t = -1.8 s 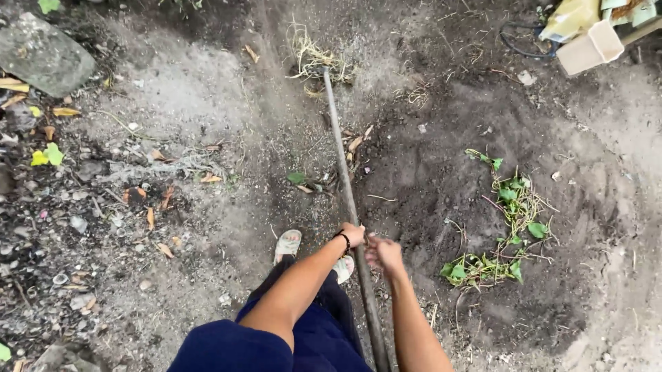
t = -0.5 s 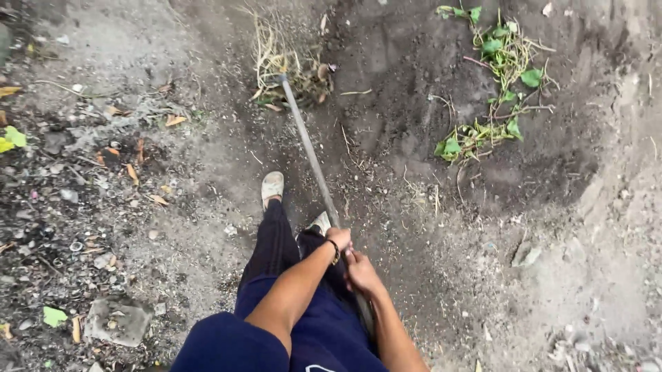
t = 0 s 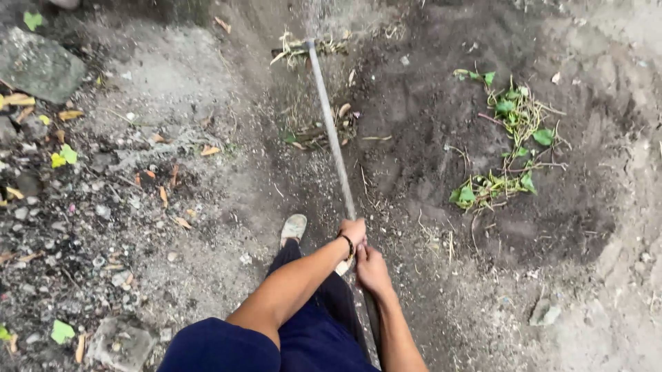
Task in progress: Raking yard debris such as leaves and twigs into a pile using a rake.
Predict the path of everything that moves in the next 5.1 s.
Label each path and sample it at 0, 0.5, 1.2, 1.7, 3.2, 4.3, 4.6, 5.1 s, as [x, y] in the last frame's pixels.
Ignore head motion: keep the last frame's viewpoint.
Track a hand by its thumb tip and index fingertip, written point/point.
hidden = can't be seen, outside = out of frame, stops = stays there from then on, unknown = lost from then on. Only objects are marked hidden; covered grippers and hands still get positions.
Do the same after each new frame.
long-handled rake: [341, 170] [327, 157] [331, 191] [355, 237] [284, 206] [357, 252] [367, 273] [374, 286]
tangle of dry pale vines: [302, 48] [295, 16] [306, 59] [321, 116] [194, 104] [251, 168] [277, 191] [300, 204]
small pile of leaves and twigs: [324, 130] [324, 130] [324, 130] [327, 134] [341, 174] [341, 174] [341, 174] [345, 185]
left hand: [362, 222]/[366, 232] [341, 187]/[333, 185] [343, 233]/[339, 229] [378, 282]/[377, 290] [320, 229]/[320, 239] [376, 281]/[384, 289] [397, 291]/[403, 302] [433, 337]/[432, 339]
right hand: [360, 244]/[357, 255] [325, 213]/[330, 221] [328, 273]/[324, 289] [370, 269]/[373, 270] [313, 288]/[321, 268] [382, 286]/[386, 274] [417, 338]/[413, 322] outside/[439, 365]

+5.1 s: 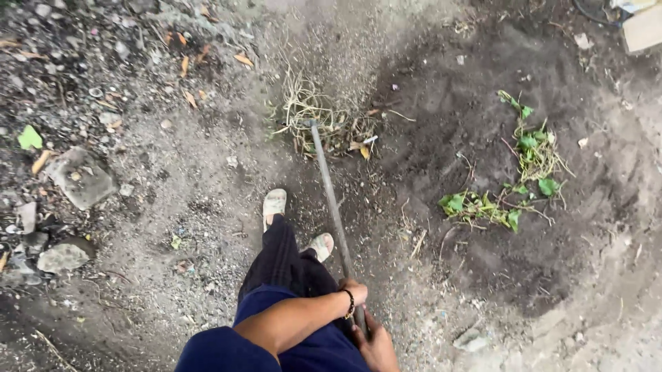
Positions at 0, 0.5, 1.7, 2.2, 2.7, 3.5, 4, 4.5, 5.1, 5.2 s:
long-handled rake: [336, 219] [318, 110] [324, 222] [320, 251] [303, 219] [262, 213] [303, 286] [342, 335] [350, 285] [344, 274]
tangle of dry pale vines: [307, 110] outside [288, 81] [303, 129] [279, 93] [181, 69] [232, 162] [285, 229] [313, 152] [313, 133]
small pile of leaves and twigs: [350, 141] [347, 139] [347, 139] [344, 143] [341, 146] [341, 146] [341, 146] [347, 173] [352, 160] [352, 160]
left hand: [366, 291]/[364, 292] [339, 142]/[334, 152] [327, 259]/[322, 262] [334, 298]/[328, 306] [319, 268]/[322, 290] [296, 252]/[287, 252] [332, 328]/[334, 327] outside [365, 335]/[363, 328] [359, 305]/[349, 297]
right hand: [353, 326]/[362, 305] [313, 173]/[322, 156] [331, 263]/[324, 273] [329, 349]/[323, 367] [308, 328]/[306, 349] [279, 295]/[281, 306] outside outside outside/[351, 371] [342, 359]/[343, 348]

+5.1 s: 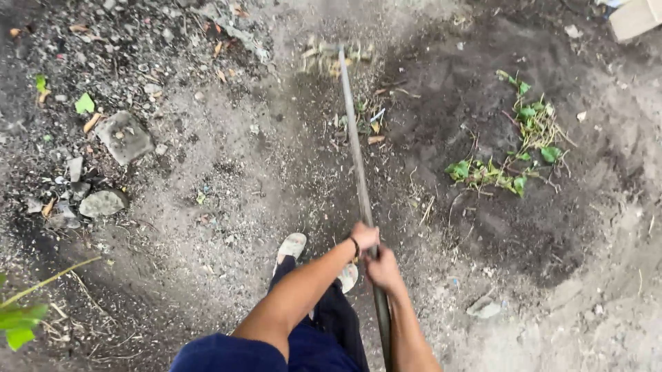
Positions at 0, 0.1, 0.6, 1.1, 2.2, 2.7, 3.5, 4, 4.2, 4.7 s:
long-handled rake: [362, 186] [357, 179] [337, 194] [344, 230] [350, 246] [344, 208] [356, 275] [359, 320] [359, 342] [352, 285]
tangle of dry pale vines: [331, 55] [330, 43] [311, 53] [324, 94] [343, 126] [345, 71] [344, 138] [363, 195] [363, 210] [344, 152]
small pile of leaves and twigs: [364, 118] [364, 118] [364, 118] [364, 118] [364, 118] [364, 118] [364, 118] [366, 229] [366, 240] [353, 214]
left hand: [376, 239]/[375, 235] [371, 216]/[361, 214] [350, 258]/[353, 262] [341, 278]/[337, 282] [359, 310]/[361, 318] [350, 245]/[339, 226] [349, 329]/[351, 327] outside outside [363, 344]/[365, 351]
right hand: [367, 261]/[364, 256] [355, 242]/[356, 236] [339, 226]/[347, 239] [343, 251]/[339, 258] [344, 360]/[347, 368] [332, 266]/[339, 263] [353, 309]/[358, 310] outside outside outside

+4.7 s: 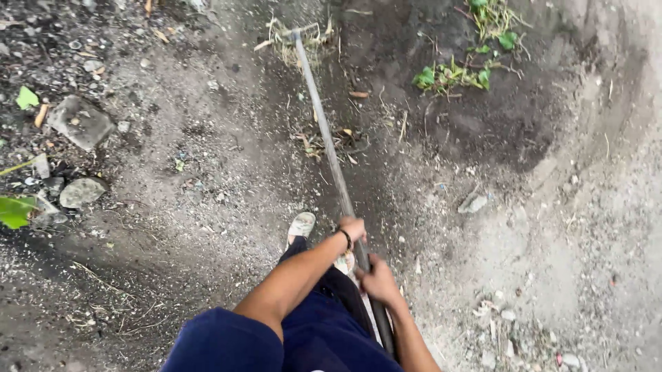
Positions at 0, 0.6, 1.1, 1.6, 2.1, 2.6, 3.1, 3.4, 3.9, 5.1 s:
long-handled rake: [337, 174] [312, 169] [341, 207] [367, 260] [368, 267] [357, 217] [364, 241] [372, 264] [380, 323] [328, 294]
tangle of dry pale vines: [296, 39] [252, 28] [288, 73] [325, 142] [336, 148] [340, 86] [325, 107] [327, 148] [354, 218] [248, 194]
small pile of leaves and twigs: [329, 142] [329, 142] [329, 142] [329, 142] [347, 162] [332, 175] [332, 175] [332, 175] [347, 204] [342, 248]
left hand: [361, 227]/[364, 231] [342, 215]/[339, 222] [384, 283]/[377, 283] [392, 286]/[380, 291] [396, 348]/[399, 353] [369, 251]/[365, 257] [380, 290]/[374, 289] [398, 339]/[388, 336] [383, 343]/[377, 348] [356, 312]/[348, 312]
right hand: [359, 271]/[360, 262] [340, 213]/[344, 222] [348, 224]/[346, 235] [397, 334]/[393, 342] outside [361, 295]/[365, 291] [368, 258]/[372, 263] [373, 275]/[375, 274] outside outside

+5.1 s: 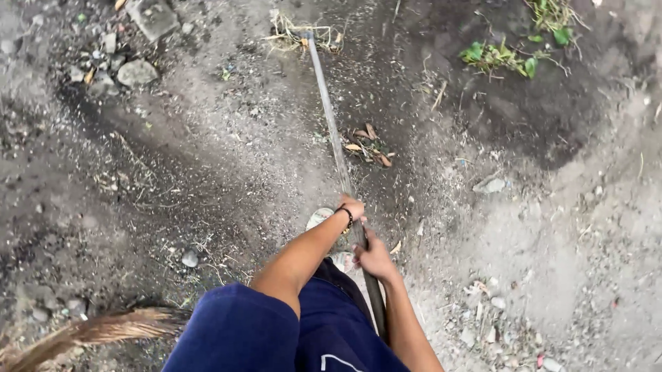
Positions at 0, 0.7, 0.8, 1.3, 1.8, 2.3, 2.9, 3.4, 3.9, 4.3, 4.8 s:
long-handled rake: [341, 165] [354, 192] [361, 206] [370, 259] [377, 290] [383, 196] [367, 212] [379, 274] [379, 316] [379, 329] [410, 241]
tangle of dry pale vines: [300, 36] [290, 85] [299, 104] [329, 160] [347, 179] [358, 59] [353, 72] [355, 154] [373, 201] [377, 217] [410, 110]
small pile of leaves and twigs: [364, 146] [364, 146] [364, 146] [368, 159] [376, 177] [366, 170] [366, 170] [366, 170] [383, 228] [387, 240] [364, 188]
left hand: [360, 203]/[351, 205] [389, 239]/[386, 236] [392, 257]/[393, 254] [386, 290]/[378, 293] outside/[400, 370] [393, 221]/[384, 225] [379, 270]/[372, 274] outside [388, 340]/[376, 344] [385, 370]/outside [411, 255]/[415, 268]
right hand: [355, 248]/[361, 232] [345, 210]/[357, 216] [363, 224]/[370, 225] [386, 323]/[384, 331] outside [380, 263]/[387, 248] [399, 266]/[386, 273] [377, 288]/[375, 294] outside outside [407, 300]/[396, 312]

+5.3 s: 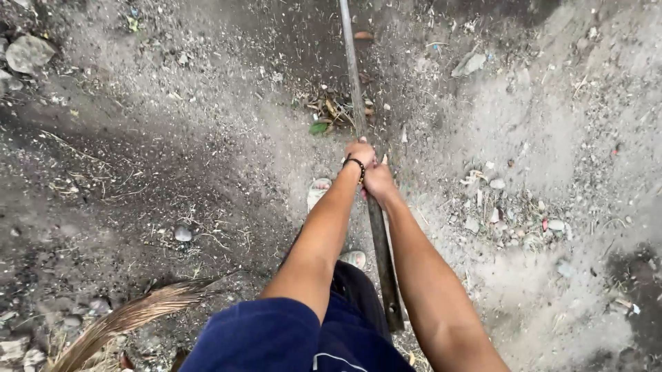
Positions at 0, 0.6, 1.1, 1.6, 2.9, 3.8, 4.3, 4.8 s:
long-handled rake: [362, 134] [372, 217] [385, 293] [385, 308] [339, 266] [396, 356] [380, 328] [368, 283]
tangle of dry pale vines: [333, 44] [337, 88] [365, 179] [358, 200] [266, 177] [334, 271] [328, 223] [347, 166]
small pile of leaves and twigs: [335, 113] [335, 113] [368, 227] [368, 245] [339, 214] [391, 289] [359, 166] [359, 166]
left hand: [371, 151]/[373, 162] [381, 229]/[381, 232] [390, 319]/[391, 322] [395, 357]/[399, 365] [348, 280]/[355, 276] outside outside/[392, 365] [377, 299]/[373, 295]
right hand: [369, 164]/[359, 180] [379, 251]/[372, 267] [398, 346]/[388, 362] outside [355, 292]/[351, 306] outside outside [375, 323]/[363, 334]

